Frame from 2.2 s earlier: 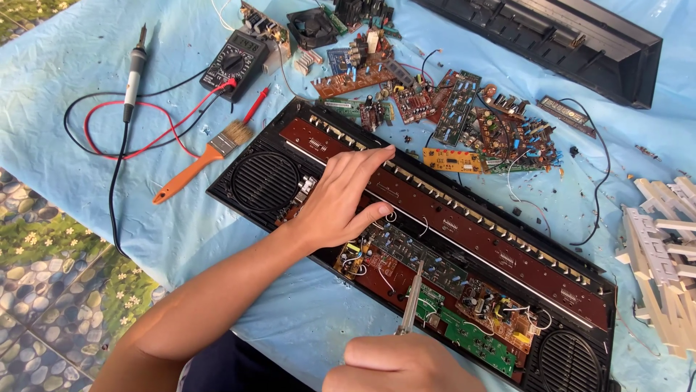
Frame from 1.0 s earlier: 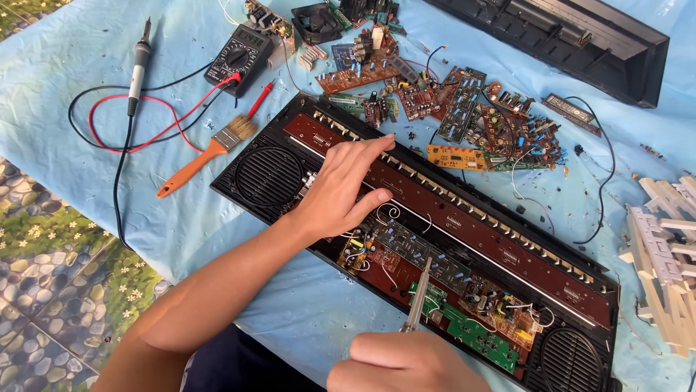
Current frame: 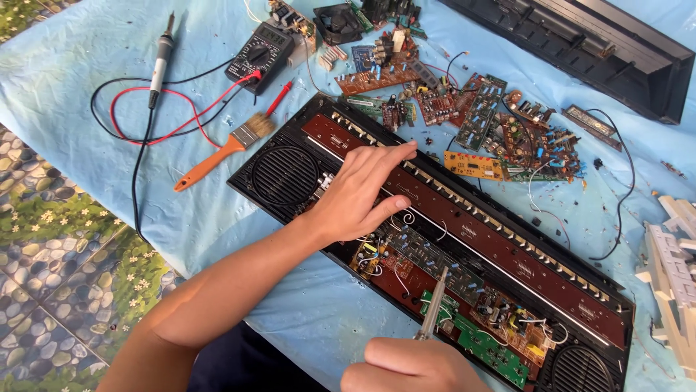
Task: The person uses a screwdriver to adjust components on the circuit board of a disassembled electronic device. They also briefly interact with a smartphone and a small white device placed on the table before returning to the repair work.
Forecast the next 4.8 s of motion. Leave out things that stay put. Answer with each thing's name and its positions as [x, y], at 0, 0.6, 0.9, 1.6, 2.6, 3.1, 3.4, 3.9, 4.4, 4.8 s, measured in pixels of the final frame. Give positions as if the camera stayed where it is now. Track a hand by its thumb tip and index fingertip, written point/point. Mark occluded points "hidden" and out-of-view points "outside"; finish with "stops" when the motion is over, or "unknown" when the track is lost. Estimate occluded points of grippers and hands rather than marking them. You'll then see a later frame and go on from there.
clear-handled tester screwdriver: [433, 309] [425, 315] [436, 314] hidden [493, 296] [456, 296] [443, 295] [446, 289] [451, 282] [441, 281]
left hand: [410, 203]/[413, 145] [406, 206]/[414, 150] [404, 206]/[412, 149] [406, 209]/[413, 153] [414, 259]/[438, 199] [428, 304]/[435, 282] [426, 303]/[428, 280] [427, 292]/[432, 268] [424, 271]/[440, 263] [426, 284]/[429, 263]
right hand: [372, 377]/outside outside [348, 380]/outside [476, 332]/[477, 315] [477, 289]/[490, 286] [451, 300]/[465, 291] [442, 299]/[448, 289] [448, 302]/[454, 283] [459, 297]/[462, 279] [458, 299]/[453, 284]

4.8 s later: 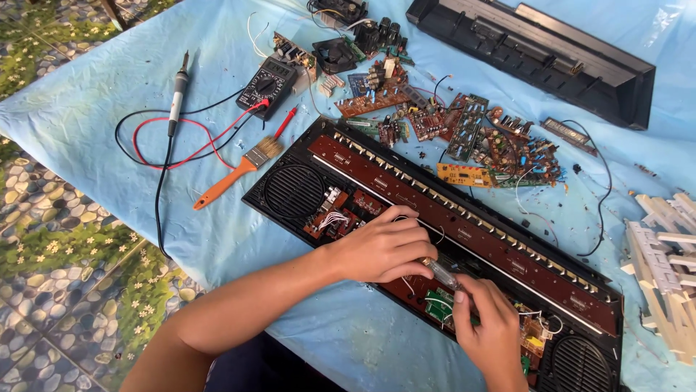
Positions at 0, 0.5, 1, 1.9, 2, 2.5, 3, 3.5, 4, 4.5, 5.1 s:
clear-handled tester screwdriver: [444, 275] [446, 277] [449, 274] [443, 273] [443, 275] [445, 275] [443, 269] [447, 265] [456, 271] [540, 279] [521, 277]
left hand: [431, 276]/[432, 258] [428, 264]/[422, 259] [429, 273]/[438, 254] [425, 271]/[426, 256] [425, 271]/[426, 256] [426, 269]/[427, 253] [426, 253]/[437, 243] [432, 253]/[439, 250] [438, 260]/[449, 260] [440, 267]/[451, 255] [435, 274]/[433, 261]
right hand: [461, 293]/[455, 280] [445, 298]/[457, 284] [459, 292]/[470, 279] [451, 291]/[462, 279] [450, 292]/[460, 277] [450, 293]/[458, 278] [448, 291]/[454, 277] [457, 284]/[458, 273] [459, 283]/[464, 275] [535, 282]/[537, 272] [518, 280]/[543, 265]

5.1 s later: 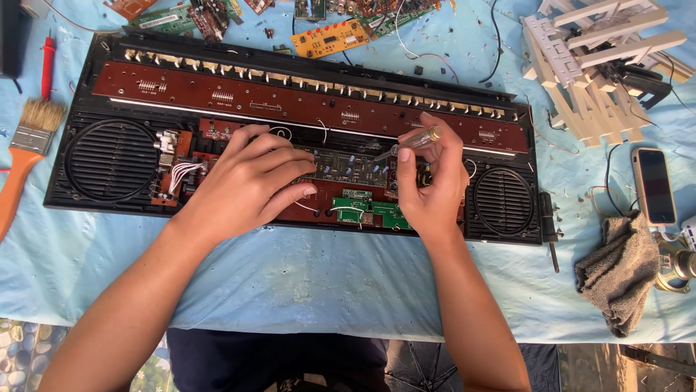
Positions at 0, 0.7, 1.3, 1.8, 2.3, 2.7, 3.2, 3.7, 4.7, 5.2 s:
clear-handled tester screwdriver: [409, 145] [404, 147] [394, 146] [396, 146] [392, 150] [384, 151] [379, 159] [378, 160] [374, 164] [365, 167]
left hand: [316, 186]/[311, 171] [322, 208]/[311, 187] [323, 209]/[311, 190] [321, 208]/[309, 191] [317, 215]/[302, 197] [306, 215]/[295, 199] [305, 217]/[296, 199] [312, 214]/[294, 198] stops
right hand: [407, 149]/[426, 120] [407, 151]/[414, 124] [397, 150]/[389, 130] [398, 150]/[393, 137] [388, 159]/[382, 147] [380, 150]/[379, 146] [370, 160]/[380, 157] [375, 165]/[379, 157] [366, 168]/[376, 162] [363, 171]/[369, 162]

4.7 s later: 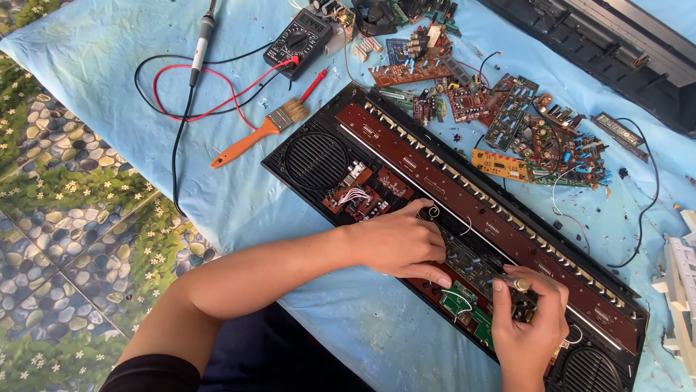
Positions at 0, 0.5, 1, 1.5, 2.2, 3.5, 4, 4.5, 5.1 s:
clear-handled tester screwdriver: [510, 280] [503, 277] [506, 277] [516, 282] [558, 288] [547, 284] [545, 296] [539, 298] [537, 295]
left hand: [445, 286]/[426, 264] [444, 286]/[426, 263] [444, 286]/[427, 265] [446, 284]/[432, 263] [450, 287]/[443, 266] stops
right hand: [500, 279]/[513, 280] [500, 280]/[508, 276] [500, 278]/[512, 275] [504, 275]/[521, 276] [554, 290]/[568, 279] [544, 286]/[551, 276] [539, 297]/[583, 282] [533, 296]/[580, 288] [533, 295]/[567, 283]

